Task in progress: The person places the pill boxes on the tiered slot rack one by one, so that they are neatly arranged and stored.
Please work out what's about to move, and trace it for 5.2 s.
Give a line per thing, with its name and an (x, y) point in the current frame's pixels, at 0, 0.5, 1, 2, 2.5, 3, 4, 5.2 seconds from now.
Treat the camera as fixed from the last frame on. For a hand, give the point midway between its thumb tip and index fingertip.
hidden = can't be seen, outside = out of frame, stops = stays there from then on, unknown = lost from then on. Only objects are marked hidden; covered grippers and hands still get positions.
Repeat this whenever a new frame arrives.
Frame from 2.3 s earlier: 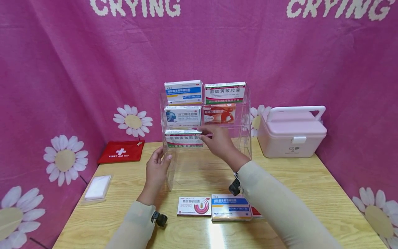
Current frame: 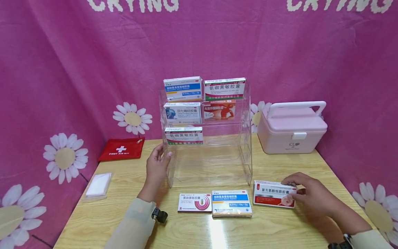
red and white pill box: (274, 194) (275, 191) (249, 145) (225, 125) (223, 131) stops
right hand: (283, 187) (287, 183) (265, 142) (239, 119) (236, 124) (236, 124) (246, 194) (245, 196)

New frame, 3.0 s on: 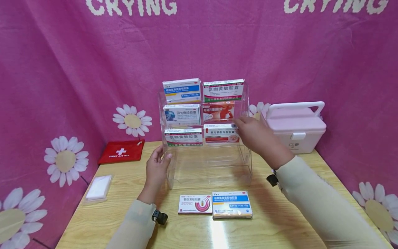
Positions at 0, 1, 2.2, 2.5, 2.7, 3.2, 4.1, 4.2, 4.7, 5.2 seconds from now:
blue and white pill box: (232, 205) (232, 205) (234, 204) (237, 202) (238, 201) (222, 169) (192, 153) (191, 153) stops
right hand: (235, 125) (246, 194) (245, 197) (249, 195) (251, 192) (238, 165) (206, 147) stops

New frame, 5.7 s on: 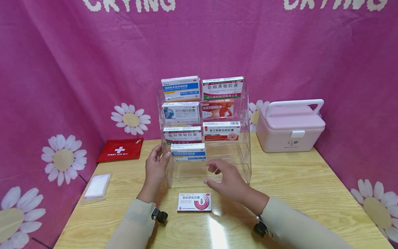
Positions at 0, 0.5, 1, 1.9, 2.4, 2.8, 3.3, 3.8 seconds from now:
white pill box with pink arcs: (195, 202) (195, 202) (194, 202) (211, 199) (219, 198) (220, 186) (230, 140) (224, 146)
right hand: (207, 170) (208, 194) (207, 198) (221, 194) (230, 191) (232, 180) (243, 137) (236, 142)

